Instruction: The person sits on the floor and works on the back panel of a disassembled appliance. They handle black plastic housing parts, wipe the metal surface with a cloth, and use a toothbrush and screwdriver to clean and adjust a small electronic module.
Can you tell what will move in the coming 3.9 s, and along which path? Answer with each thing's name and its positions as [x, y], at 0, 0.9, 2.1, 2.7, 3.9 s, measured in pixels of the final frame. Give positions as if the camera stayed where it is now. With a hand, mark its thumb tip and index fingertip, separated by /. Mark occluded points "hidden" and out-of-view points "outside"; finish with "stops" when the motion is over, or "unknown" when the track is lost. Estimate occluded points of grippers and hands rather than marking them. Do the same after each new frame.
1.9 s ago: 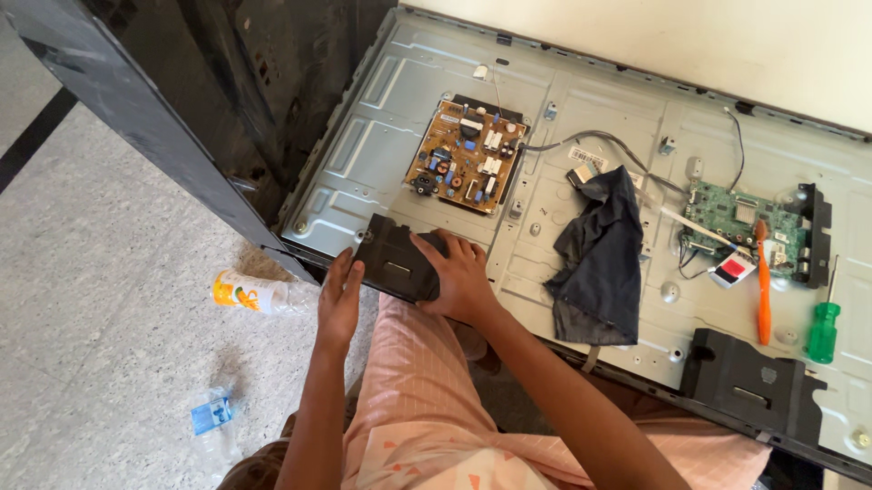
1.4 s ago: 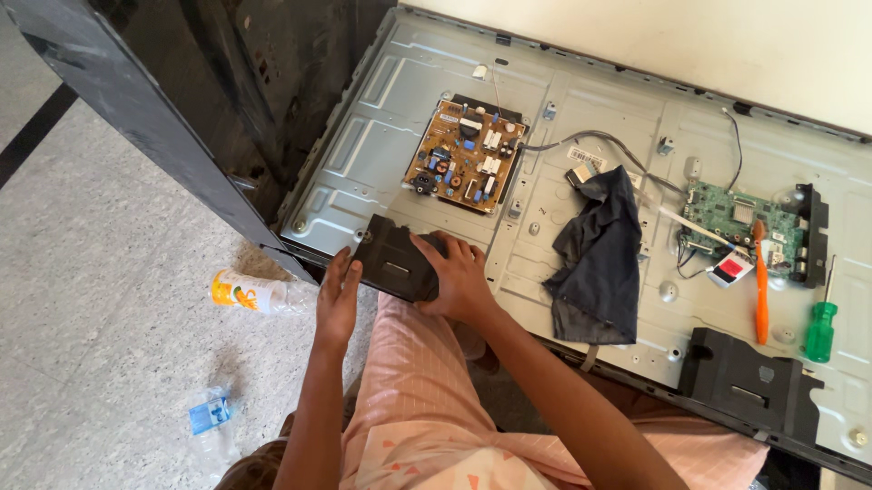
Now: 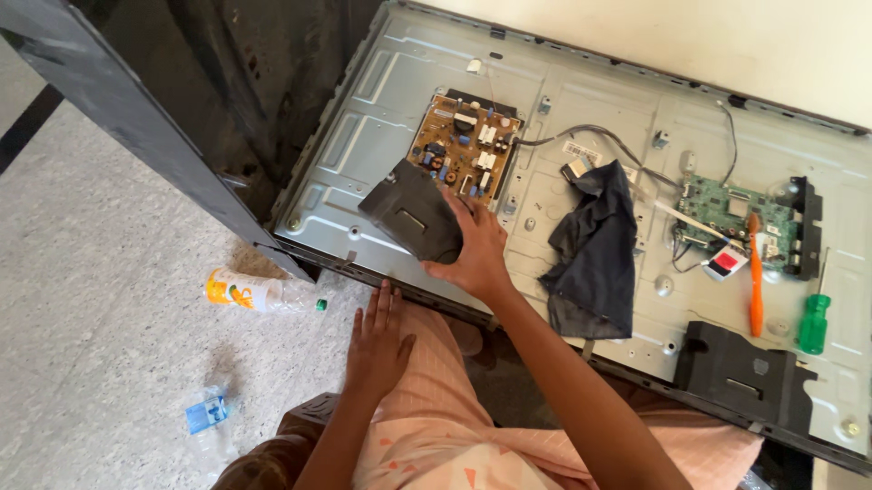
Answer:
black plastic speaker housing: [413, 214] [386, 255] [398, 251] stops
black plastic speaker housing: [744, 376] [744, 376] [757, 385] [772, 393] [756, 396]
left hand: [413, 337]/[395, 290] [381, 318]/[343, 280] [447, 298]/[430, 245] [454, 301]/[436, 248] [679, 440]/[671, 388]
right hand: [427, 270]/[448, 192] [402, 303]/[403, 229] [721, 407]/[818, 400] [678, 403]/[771, 372] [767, 435]/[814, 423]

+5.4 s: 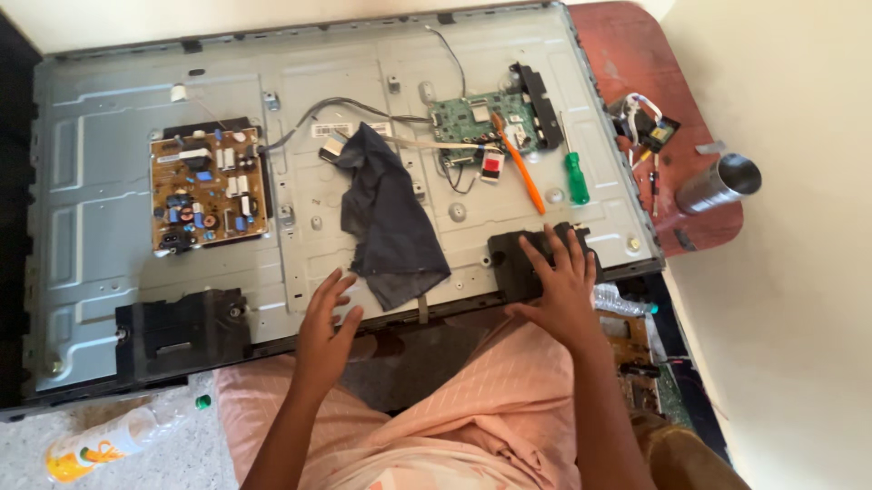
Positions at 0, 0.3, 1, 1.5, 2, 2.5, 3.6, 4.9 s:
dark blue cloth: [390, 220] [390, 220] [390, 220] [390, 220] [368, 221] [398, 231] [434, 220] [384, 217]
left hand: [361, 307]/[352, 278] [342, 313]/[335, 285] [336, 312]/[328, 283] [334, 314]/[328, 285] [328, 313]/[312, 280] [327, 262]/[308, 233] [335, 250]/[309, 219] [336, 254]/[309, 220]
right hand: [508, 312]/[522, 236] [532, 305]/[507, 223] [541, 296]/[503, 219] [524, 301]/[499, 219] [314, 287]/[309, 242] [363, 256]/[361, 228] [401, 204]/[406, 173] [341, 213]/[351, 174]

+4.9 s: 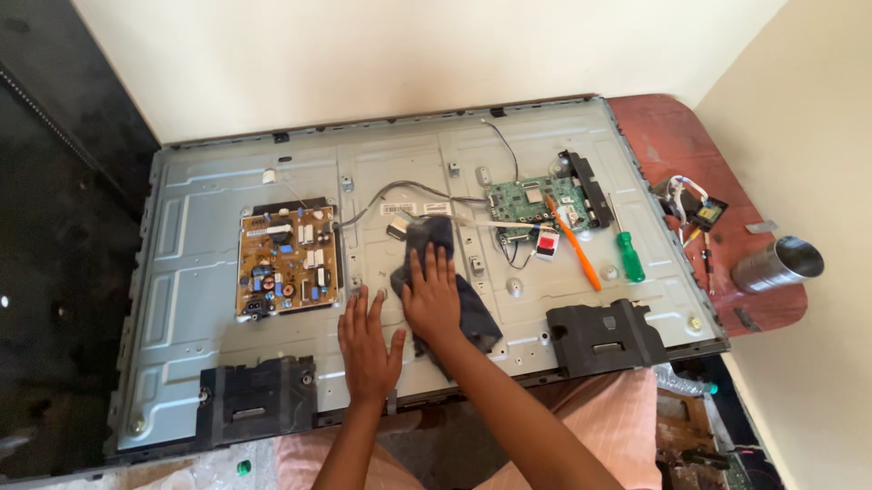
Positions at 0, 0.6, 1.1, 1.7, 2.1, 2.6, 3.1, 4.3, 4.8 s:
dark blue cloth: [441, 289] [459, 314] [419, 336] [396, 295] [360, 226] stops
small black electronic module with ribbon cables: [707, 211] [707, 211] [707, 211] [725, 204] [725, 204] [759, 147] [659, 175] [450, 268] [451, 272]
left hand: [403, 326]/[379, 293] [410, 328]/[385, 293] [411, 323]/[407, 302] [399, 287]/[386, 289] [416, 309]/[404, 286] [424, 324]/[412, 292] [380, 277]/[378, 251] [413, 275]/[427, 255] [409, 283]/[425, 261]
right hand: [405, 285]/[415, 250] [426, 332]/[425, 291] [423, 369]/[404, 339] [720, 218]/[727, 203] [716, 220]/[728, 213] [782, 157]/[783, 152] [683, 181]/[686, 164] [478, 304]/[469, 278] [491, 298]/[484, 267]

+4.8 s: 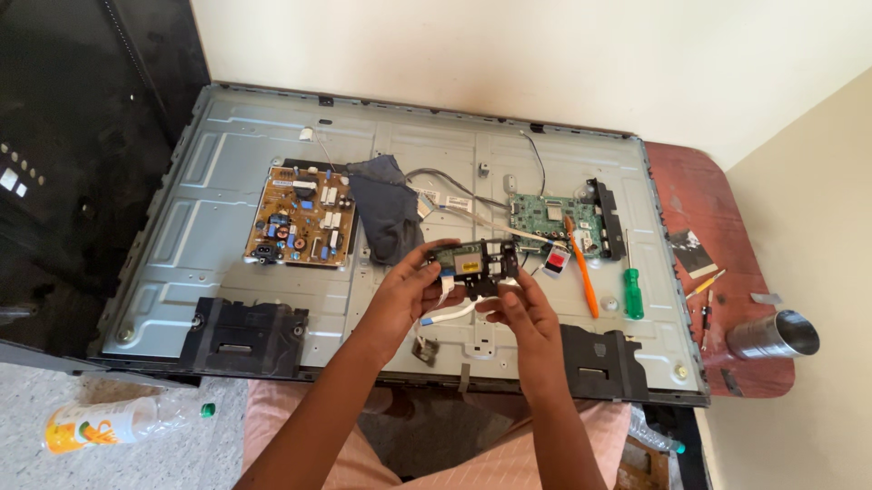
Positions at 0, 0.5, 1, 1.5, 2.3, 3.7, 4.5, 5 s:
small black electronic module with ribbon cables: [476, 264] [479, 257] [482, 271] [464, 282] [428, 262] [411, 255] [414, 256] [421, 259]
orange toothbrush: [582, 268] [582, 268] [582, 268] [582, 268] [582, 268] [476, 292] [484, 292] [530, 286]
left hand: [436, 262]/[454, 247] [440, 264]/[454, 236] [451, 291]/[451, 271] [451, 298]/[438, 255] [397, 268]/[393, 245] [396, 279]/[387, 238] [398, 276]/[391, 236] [404, 278]/[396, 236]
right hand: [509, 297]/[506, 268] [481, 315]/[488, 281] [512, 268]/[509, 243] [495, 267]/[487, 242] [487, 277]/[500, 234] [520, 317]/[507, 291] [538, 324]/[520, 298] [546, 324]/[555, 293]

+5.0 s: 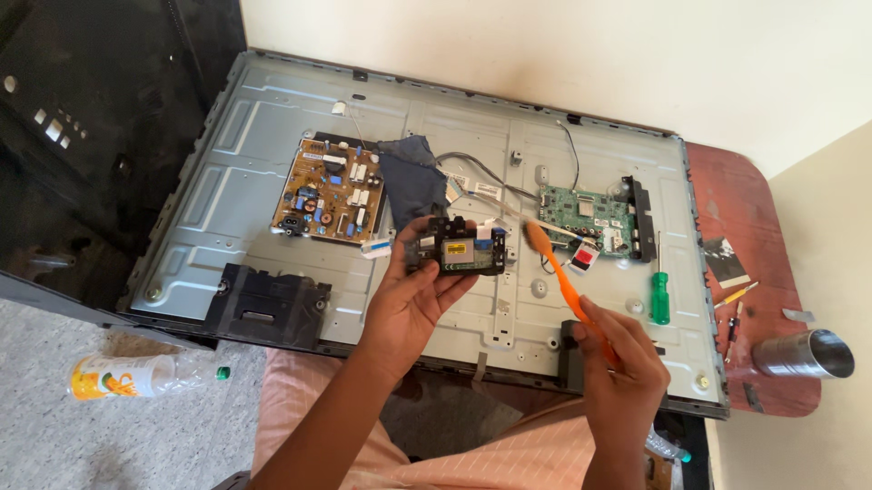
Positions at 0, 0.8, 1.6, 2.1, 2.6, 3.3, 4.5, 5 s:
small black electronic module with ribbon cables: [459, 249] [465, 253] [464, 256] [466, 256] [469, 258] [475, 260] [480, 259] [483, 258]
orange toothbrush: [564, 286] [559, 295] [525, 289] [498, 304] [514, 303] [565, 299] [530, 314] [546, 313]
left hand: [434, 265]/[430, 221] [440, 268]/[436, 222] [444, 274]/[438, 227] [444, 274]/[441, 230] [447, 278]/[443, 230] [451, 277]/[450, 231] [450, 268]/[451, 229] [453, 267]/[455, 228]
right hand: [577, 328]/[592, 296] [585, 338]/[587, 307] [568, 336]/[562, 304] [551, 344]/[545, 321] [555, 347]/[549, 321] [599, 357]/[595, 319] [573, 359]/[573, 336] [581, 355]/[586, 338]

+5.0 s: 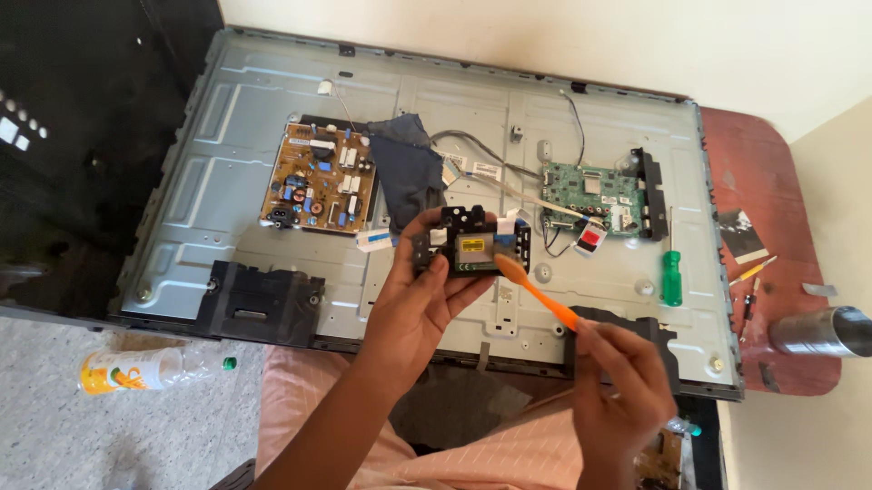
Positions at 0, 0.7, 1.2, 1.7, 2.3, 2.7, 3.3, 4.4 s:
small black electronic module with ribbon cables: [474, 246] [461, 230] [467, 236] [476, 239] [482, 243] [482, 243] [477, 258] [450, 229]
orange toothbrush: [545, 299] [535, 288] [569, 278] [561, 307] [588, 309] [585, 310] [560, 302] [495, 285]
left hand: [442, 258]/[443, 214] [435, 245]/[433, 206] [441, 247]/[438, 209] [445, 249]/[444, 208] [444, 253]/[446, 208] [444, 254]/[446, 208] [478, 278]/[453, 209] [431, 230]/[448, 218]
right hand: [583, 342]/[588, 325] [574, 324]/[572, 307] [596, 325]/[595, 302] [599, 341]/[602, 325] [610, 340]/[615, 326] [605, 343]/[611, 326] [584, 344]/[587, 320] [522, 330]/[517, 301]

